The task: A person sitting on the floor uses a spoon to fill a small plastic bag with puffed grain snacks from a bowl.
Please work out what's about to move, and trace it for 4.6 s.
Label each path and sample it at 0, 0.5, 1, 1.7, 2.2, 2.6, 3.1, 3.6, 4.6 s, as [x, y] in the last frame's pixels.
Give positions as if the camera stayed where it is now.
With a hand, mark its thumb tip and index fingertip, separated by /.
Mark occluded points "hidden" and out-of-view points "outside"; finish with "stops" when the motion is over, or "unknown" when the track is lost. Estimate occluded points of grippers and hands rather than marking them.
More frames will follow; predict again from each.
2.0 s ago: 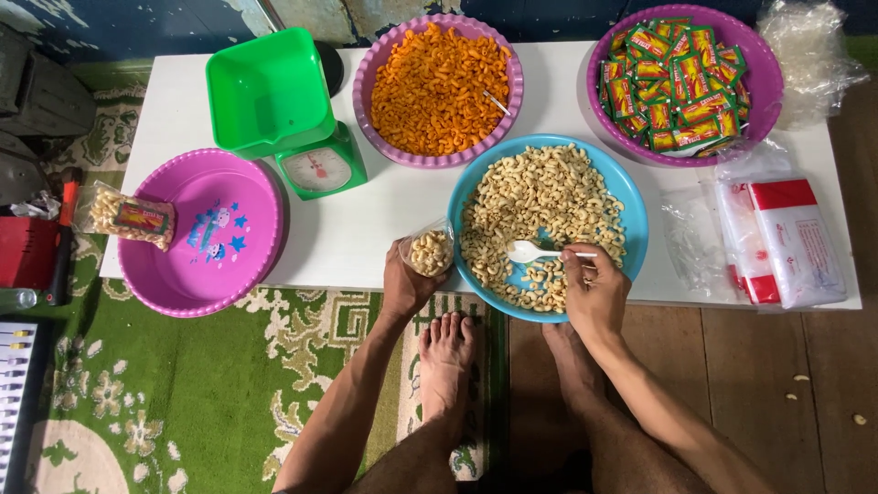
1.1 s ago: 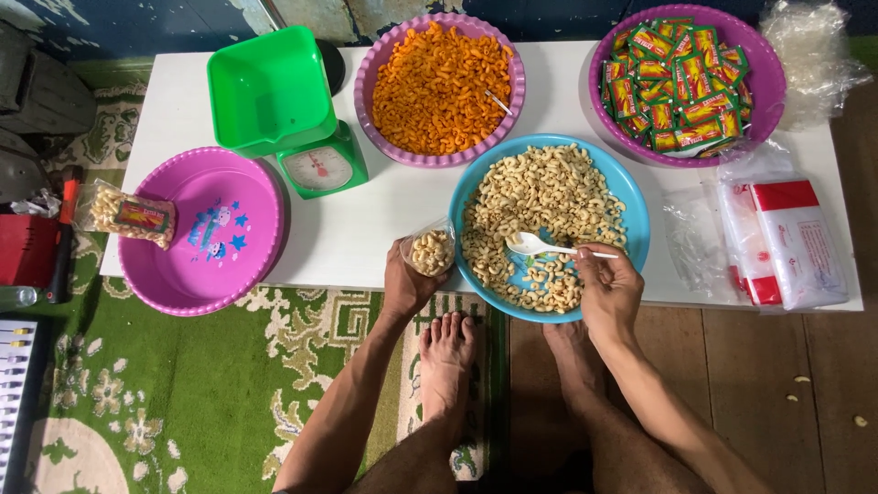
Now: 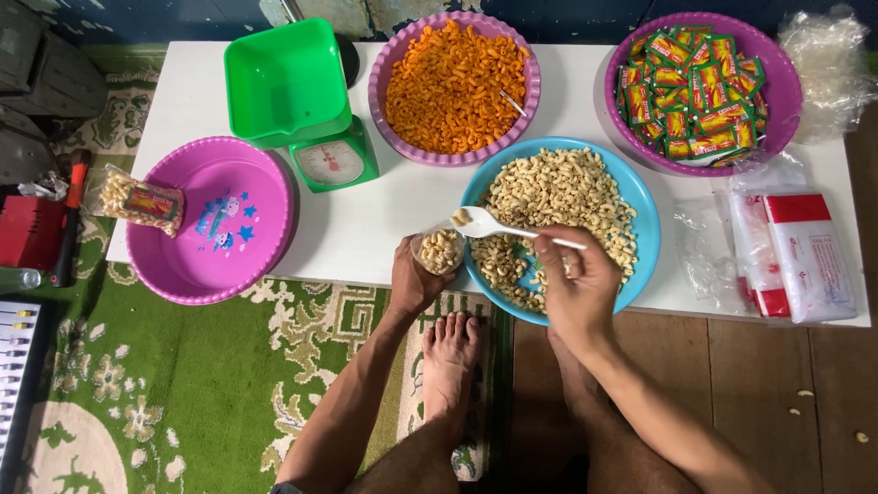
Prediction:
white plastic spoon: [508, 231] [469, 243] [558, 244] [550, 267] [550, 265] [551, 265] [555, 241] [499, 223] [548, 232]
right hand: [543, 240]/[538, 234] [496, 270]/[484, 267] [580, 250]/[580, 246] [569, 265]/[568, 261] [577, 264]/[573, 260] [579, 263]/[578, 258] [595, 244]/[595, 238] [535, 235]/[531, 225] [572, 242]/[571, 237]

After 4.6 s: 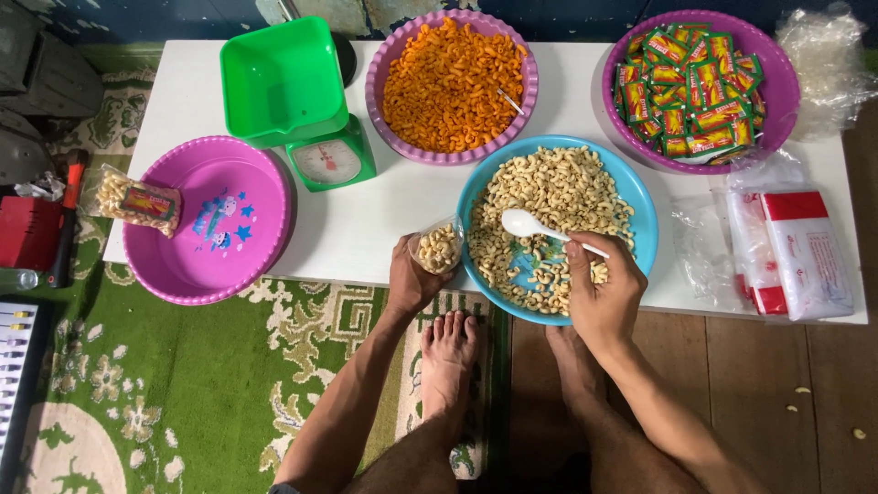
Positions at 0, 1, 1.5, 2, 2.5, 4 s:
white plastic spoon: [546, 232] [551, 269] [549, 268] [556, 256] [545, 224] [550, 241]
right hand: [570, 242]/[569, 237] [573, 269]/[570, 264] [578, 267]/[575, 262] [588, 254]/[587, 250] [586, 229]/[585, 223] [573, 252]/[569, 247]

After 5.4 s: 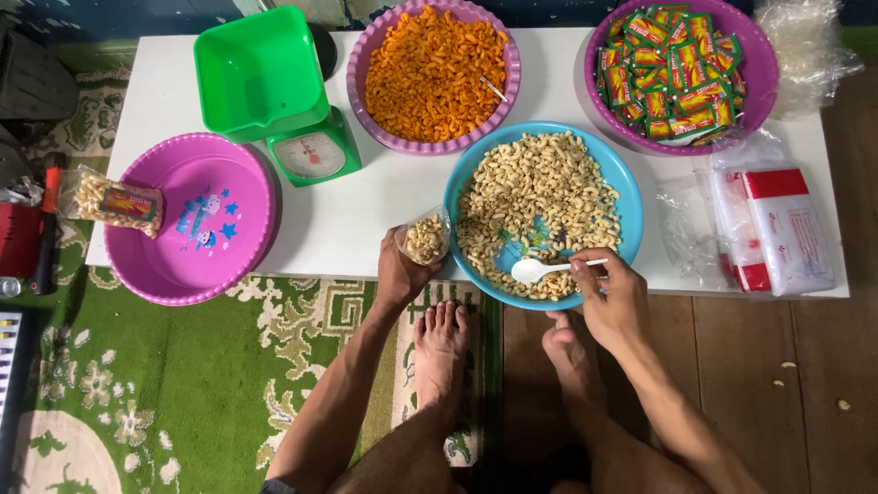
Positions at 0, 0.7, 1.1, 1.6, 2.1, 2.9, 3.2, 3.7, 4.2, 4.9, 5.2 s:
white plastic spoon: [550, 268] [544, 272] [545, 269] [556, 258] [553, 270] [542, 269] [541, 261] [517, 227] [468, 236] [531, 221] [546, 259]
right hand: [577, 261]/[574, 261] [571, 266]/[567, 263] [571, 263]/[566, 260] [582, 257]/[578, 255] [579, 269]/[573, 265] [569, 266]/[564, 261] [574, 262]/[568, 255] [559, 233]/[556, 225] [498, 251]/[486, 242] [552, 242]/[547, 234] [568, 271]/[569, 264]

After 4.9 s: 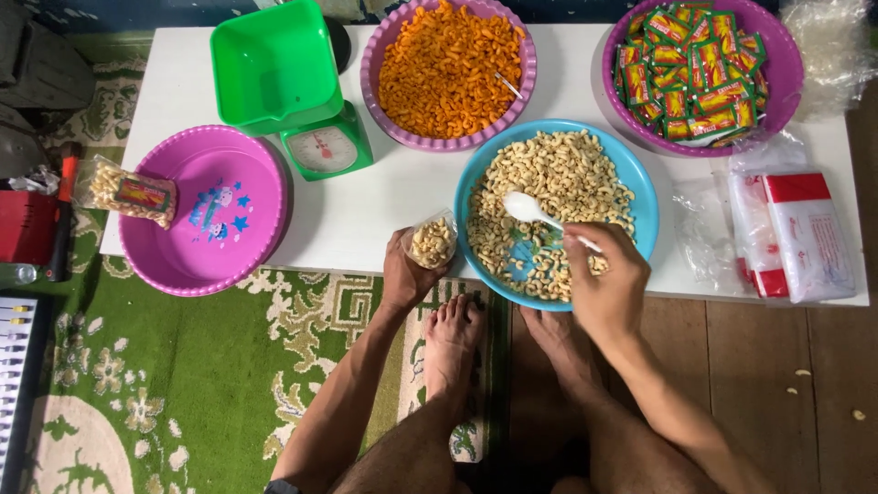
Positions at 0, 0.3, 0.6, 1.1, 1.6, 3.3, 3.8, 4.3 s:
white plastic spoon: [546, 220] [559, 257] [543, 261] stops
right hand: [567, 241]/[562, 233] [581, 270]/[582, 263] [560, 306]/[571, 285] [541, 316]/[558, 312] [553, 312]/[564, 318] [578, 301]/[575, 298] [587, 303]/[571, 282] [580, 288]/[592, 289]

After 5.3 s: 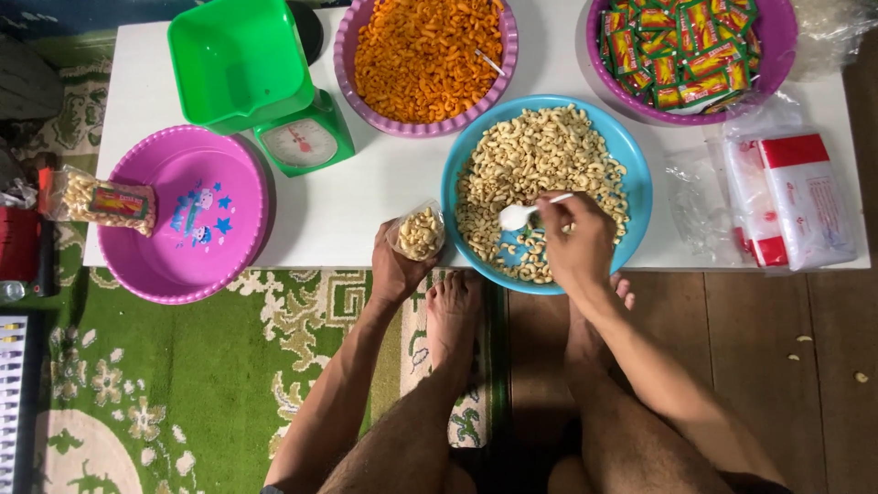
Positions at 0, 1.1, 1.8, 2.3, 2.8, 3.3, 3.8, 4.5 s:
white plastic spoon: [531, 209] [549, 216] [549, 213] [483, 203] [444, 233] [540, 196] [557, 218] [551, 223]
right hand: [542, 204]/[541, 200] [571, 213]/[571, 208] [579, 209]/[580, 204] [511, 206]/[512, 195] [455, 249]/[450, 244] [564, 201]/[564, 196] [576, 213]/[578, 210] [576, 218]/[578, 217]

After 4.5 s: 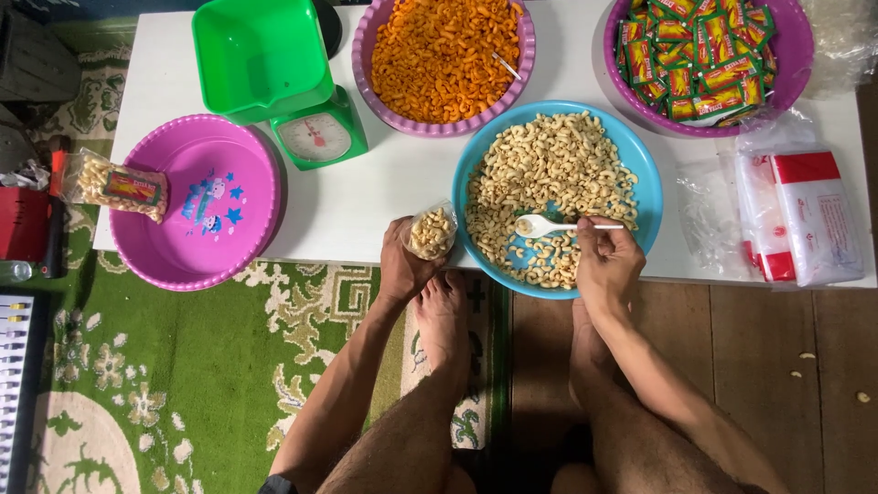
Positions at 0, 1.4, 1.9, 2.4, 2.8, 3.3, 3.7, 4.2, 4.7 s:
white plastic spoon: [560, 226] [496, 203] [456, 232] [534, 200] [552, 205] [567, 210] [548, 215] [546, 216] [551, 211]
small open clear bag of puffed snacks: [429, 233] [430, 235] [430, 237] [429, 220] stops
left hand: [449, 258]/[430, 226] [450, 258]/[427, 229] [449, 258]/[427, 231] [450, 253]/[428, 218] [457, 244]/[434, 203] [472, 233]/[437, 209] [474, 232]/[429, 206] [474, 234]/[429, 208] [471, 237]/[431, 215]
right hand: [585, 223]/[587, 221] [526, 201]/[525, 190] [468, 242]/[465, 237] [550, 202]/[550, 198] [558, 202]/[562, 198] [579, 206]/[581, 204] [559, 215]/[561, 211] [562, 217]/[564, 212] [572, 213]/[575, 208]

